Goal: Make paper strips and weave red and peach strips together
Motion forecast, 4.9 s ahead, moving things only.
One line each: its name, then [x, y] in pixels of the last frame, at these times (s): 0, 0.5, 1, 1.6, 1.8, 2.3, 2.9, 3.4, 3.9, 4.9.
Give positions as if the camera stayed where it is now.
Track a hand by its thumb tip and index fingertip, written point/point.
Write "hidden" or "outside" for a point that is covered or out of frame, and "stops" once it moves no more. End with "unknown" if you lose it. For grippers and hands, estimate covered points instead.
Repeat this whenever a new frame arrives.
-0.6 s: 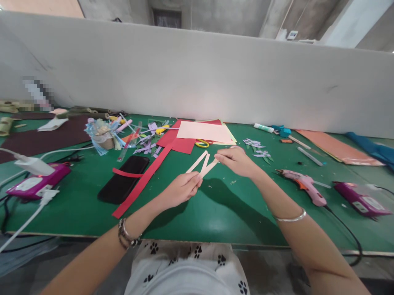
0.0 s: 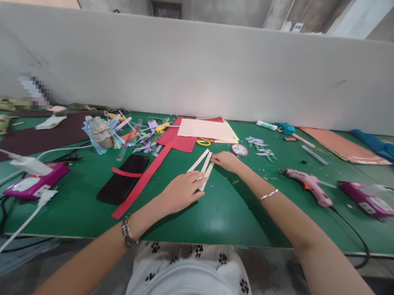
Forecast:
peach paper strip: [207, 174] [208, 170] [209, 170] [206, 165] [205, 167] [207, 167] [211, 176] [210, 173] [210, 170] [208, 164]
long wide red paper strip: [145, 178] [145, 178] [145, 178] [145, 178] [145, 178] [145, 178] [145, 178] [145, 178] [145, 178] [153, 167]
left hand: [203, 193]/[206, 186] [207, 206]/[211, 184] [205, 204]/[208, 182] [202, 161]/[210, 166] [206, 166]/[212, 174] [199, 172]/[204, 169] [206, 178]/[209, 175] [212, 198]/[213, 179] [213, 197]/[212, 177] [163, 163]/[157, 154]
right hand: [211, 161]/[214, 166] [211, 156]/[214, 161] [211, 155]/[213, 160] [210, 149]/[209, 155] [208, 150]/[208, 155] [215, 159]/[214, 162] [217, 158]/[216, 161] [215, 158]/[213, 160] [214, 154]/[212, 157] [214, 148]/[213, 147]

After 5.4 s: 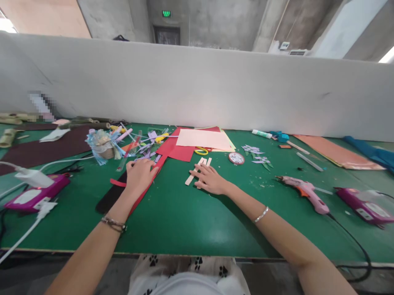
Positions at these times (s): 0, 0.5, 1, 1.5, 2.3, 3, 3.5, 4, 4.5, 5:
peach paper strip: [194, 171] [201, 160] stops
long wide red paper strip: [152, 175] [179, 170] [191, 202] [198, 201] [204, 199] stops
left hand: [156, 167]/[154, 169] [179, 173]/[179, 177] [196, 206]/[196, 203] [201, 211]/[196, 202] [198, 205]/[194, 206] [188, 204]/[184, 209] [185, 201]/[177, 208] [183, 200]/[174, 206] [183, 199]/[175, 205] [173, 202]/[167, 209]
right hand: [195, 180]/[190, 170] [223, 153]/[221, 143] [211, 200]/[211, 203] [209, 200]/[209, 203] [207, 202]/[208, 206] [204, 202]/[205, 209] [195, 200]/[199, 206] stops

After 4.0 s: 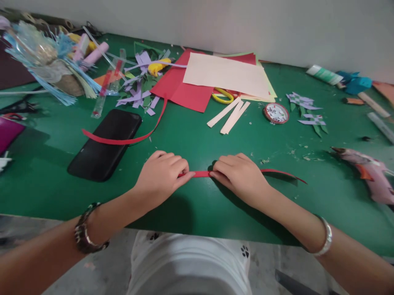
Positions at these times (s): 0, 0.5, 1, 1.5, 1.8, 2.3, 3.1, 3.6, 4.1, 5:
long wide red paper strip: [225, 173] [223, 173] [222, 173] [225, 173] [226, 173] [228, 175] [230, 173] [227, 172] [238, 174] [229, 178]
left hand: [194, 172]/[181, 177] [193, 170]/[182, 175] [179, 172]/[171, 178] [177, 170]/[166, 179] [174, 173]/[172, 171] [185, 177]/[184, 178] [180, 170]/[171, 178] [170, 171]/[171, 172] [195, 218]/[196, 178] [215, 177]/[205, 179]
right hand: [210, 171]/[217, 176] [210, 170]/[216, 174] [210, 170]/[216, 173] [211, 170]/[216, 174] [210, 170]/[215, 173] [205, 176]/[205, 179] [200, 172]/[206, 174] [200, 172]/[205, 173] [201, 174]/[209, 175] [225, 179]/[227, 183]

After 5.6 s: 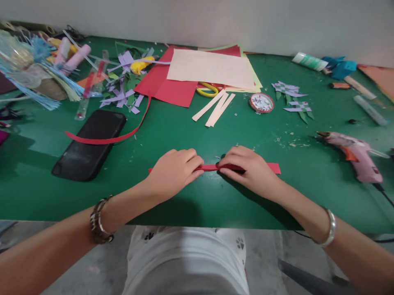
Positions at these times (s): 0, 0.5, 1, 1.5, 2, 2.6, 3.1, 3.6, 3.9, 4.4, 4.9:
long wide red paper strip: [215, 168] [215, 167] [213, 167] [211, 167] [200, 173] [191, 179] [190, 179] [189, 179] [189, 180] [188, 179] [188, 168]
left hand: [202, 169]/[197, 169] [203, 165]/[192, 170] [202, 164]/[190, 170] [202, 165]/[189, 170] [203, 175]/[197, 173] [217, 174]/[202, 179] [215, 174]/[201, 179] [213, 173]/[201, 180] [214, 172]/[200, 180] [214, 173]/[200, 181] [212, 175]/[219, 176]
right hand: [220, 168]/[219, 171] [221, 166]/[224, 171] [219, 164]/[227, 169] [233, 164]/[240, 171] [232, 174]/[235, 179] [238, 175]/[244, 181] [236, 172]/[246, 178] [247, 170]/[254, 177] [252, 170]/[257, 176] [260, 173]/[264, 178] [251, 189]/[248, 175]

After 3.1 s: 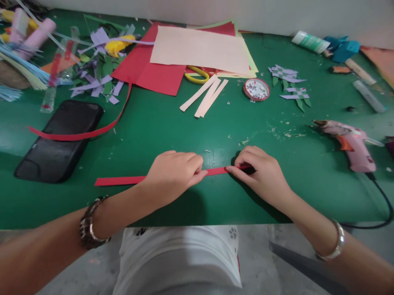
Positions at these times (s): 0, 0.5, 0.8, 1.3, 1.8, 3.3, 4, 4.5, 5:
long wide red paper strip: [177, 175] [177, 176] [176, 176] [175, 176] [176, 164] [179, 135] [151, 160] [145, 167] [140, 191]
left hand: [205, 169]/[189, 175] [203, 168]/[189, 176] [203, 168]/[188, 177] [203, 169]/[188, 177] [201, 170]/[209, 170] [216, 128]/[198, 152] [210, 109]/[205, 137] [231, 118]/[204, 142] [218, 129]/[197, 169]
right hand: [227, 166]/[237, 173] [239, 164]/[246, 170] [245, 163]/[249, 170] [253, 166]/[256, 172] [242, 184]/[240, 169] [216, 122]/[217, 113] [231, 56]/[210, 88] [223, 73]/[234, 106] unknown

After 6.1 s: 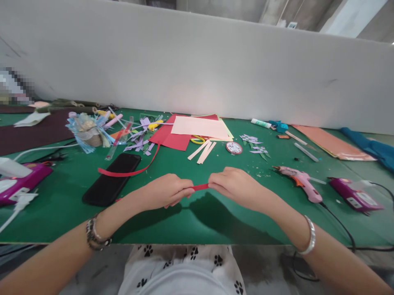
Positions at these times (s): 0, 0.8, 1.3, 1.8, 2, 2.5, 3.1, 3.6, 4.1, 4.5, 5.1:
long wide red paper strip: [172, 195] [184, 196] [195, 195] [194, 199] [194, 197] [191, 198] [188, 195] [151, 194] [149, 203] [132, 201] [151, 180]
left hand: [195, 191]/[184, 203] [195, 196]/[185, 208] [197, 196]/[185, 208] [185, 201]/[170, 213] [179, 202]/[164, 215] [162, 203]/[147, 215] [155, 200]/[144, 207] [189, 191]/[186, 199] [197, 206]/[193, 223] [184, 199]/[180, 219] [193, 184]/[186, 191]
right hand: [208, 185]/[216, 192] [208, 189]/[215, 198] [202, 193]/[210, 200] [210, 193]/[223, 200] [216, 193]/[229, 202] [224, 193]/[233, 204] [229, 190]/[242, 200] [202, 185]/[211, 197] [200, 206]/[205, 215] [222, 177]/[219, 183] [198, 188]/[209, 195]

